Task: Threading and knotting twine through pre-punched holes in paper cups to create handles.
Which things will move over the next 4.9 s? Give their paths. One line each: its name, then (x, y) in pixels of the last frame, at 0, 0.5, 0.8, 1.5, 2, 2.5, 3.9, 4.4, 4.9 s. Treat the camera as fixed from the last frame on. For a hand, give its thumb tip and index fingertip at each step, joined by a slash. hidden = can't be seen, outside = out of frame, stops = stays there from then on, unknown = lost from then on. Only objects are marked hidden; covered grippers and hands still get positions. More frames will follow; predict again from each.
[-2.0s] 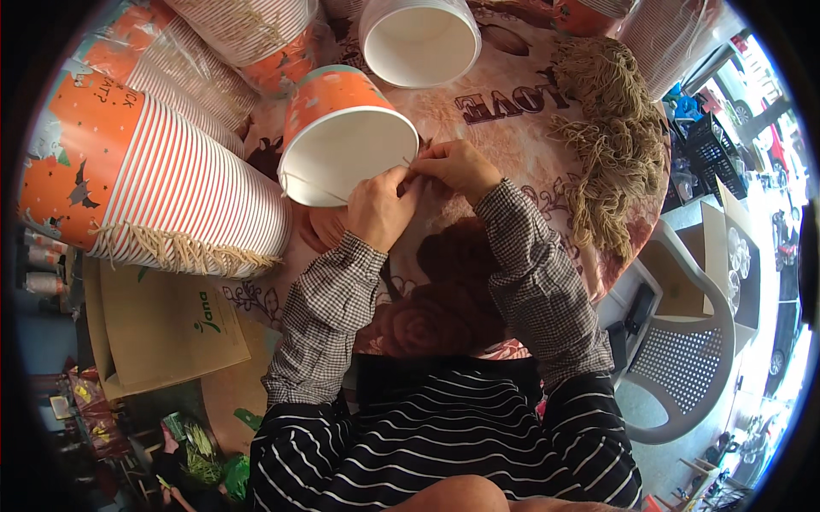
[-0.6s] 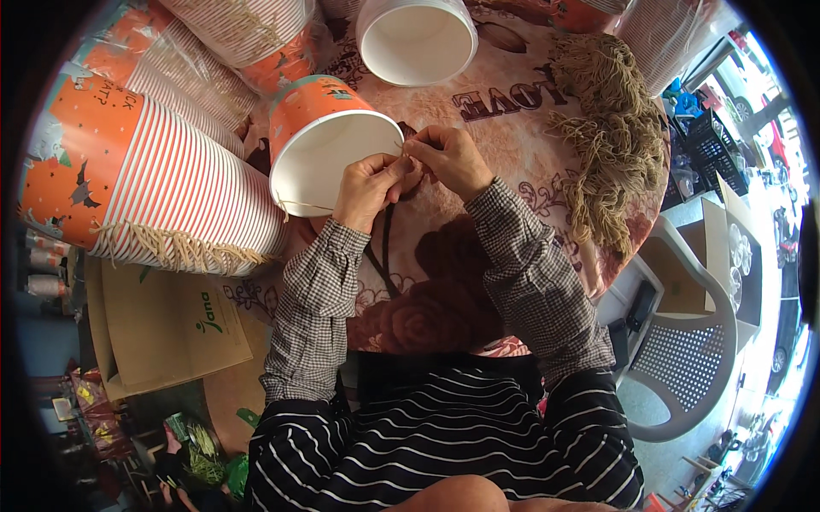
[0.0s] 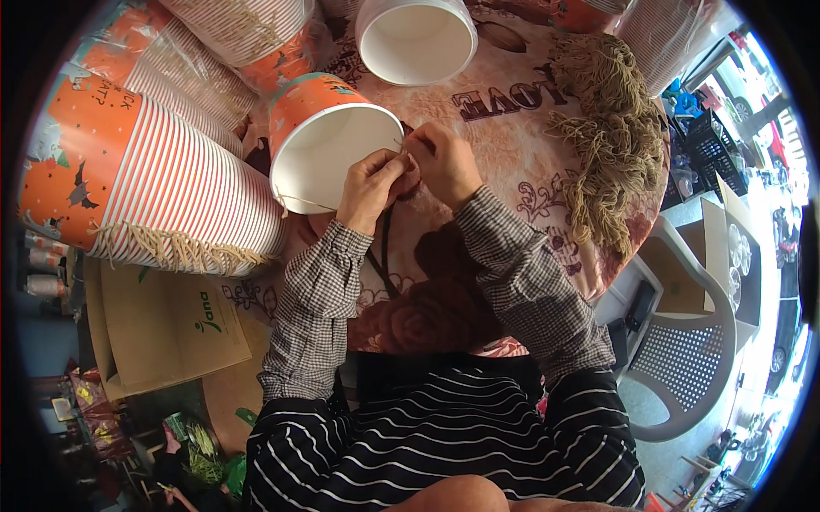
orange Halloween paper bucket: (334, 141) (319, 150) (326, 145) (345, 135) (329, 107) (372, 98) (302, 112) (332, 93) (294, 122)
piece of twine: (327, 209) (322, 210) (325, 212) (368, 170) (362, 172) hidden (325, 125) (348, 113) (319, 141)
left hand: (403, 155)/(411, 165) (360, 137)/(388, 133) (379, 141)/(400, 138) (432, 197)/(437, 186) (404, 175)/(388, 150) (387, 152)/(391, 139) (377, 146)/(385, 130) (385, 149)/(394, 139) (363, 143)/(377, 139)
right hand: (410, 141)/(413, 140) (395, 148)/(388, 154) (399, 152)/(399, 155) (417, 142)/(413, 147) (422, 139)/(414, 148) (412, 151)/(408, 161) (403, 146)/(398, 147) (400, 147)/(400, 144) (387, 164)/(389, 164)

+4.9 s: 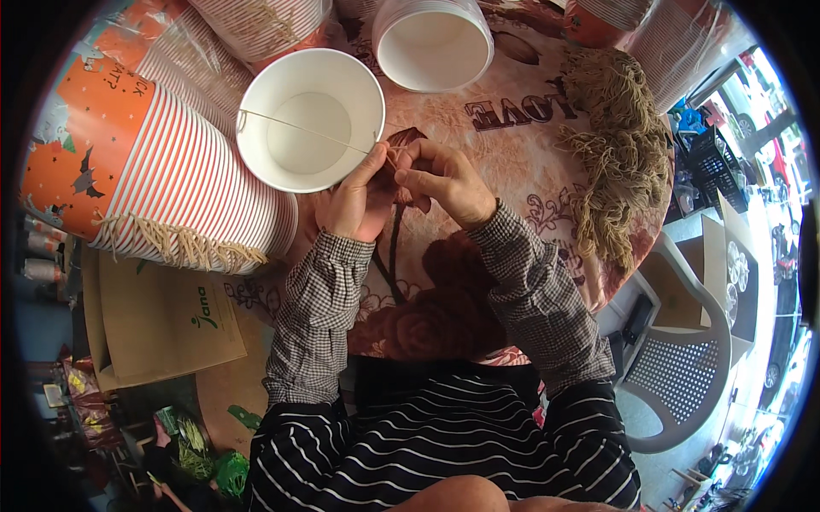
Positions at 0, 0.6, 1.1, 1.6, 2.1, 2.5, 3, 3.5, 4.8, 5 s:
orange Halloween paper bucket: (311, 120) (321, 123) (320, 114) (316, 123) (397, 92) (381, 90) (369, 84) (349, 88) (364, 92) (379, 96)
piece of twine: (336, 141) (348, 166) (348, 159) (349, 166) (414, 123) (391, 119) (394, 111) (384, 114) (456, 92) (446, 130)
left hand: (379, 147)/(393, 143) (400, 150)/(407, 145) (391, 148)/(402, 152) (392, 153)/(399, 156) (412, 169)/(416, 159) (402, 162)/(405, 150) (388, 152)/(399, 146) (383, 151)/(392, 148) (307, 139)/(314, 134) (315, 143)/(324, 144)
right hand: (403, 169)/(405, 169) (420, 146)/(413, 153) (407, 163)/(406, 170) (410, 162)/(404, 173) (438, 133)/(434, 149) (412, 154)/(410, 167) (414, 156)/(416, 163) (400, 174)/(405, 161) (443, 137)/(446, 112) (463, 121)/(457, 113)

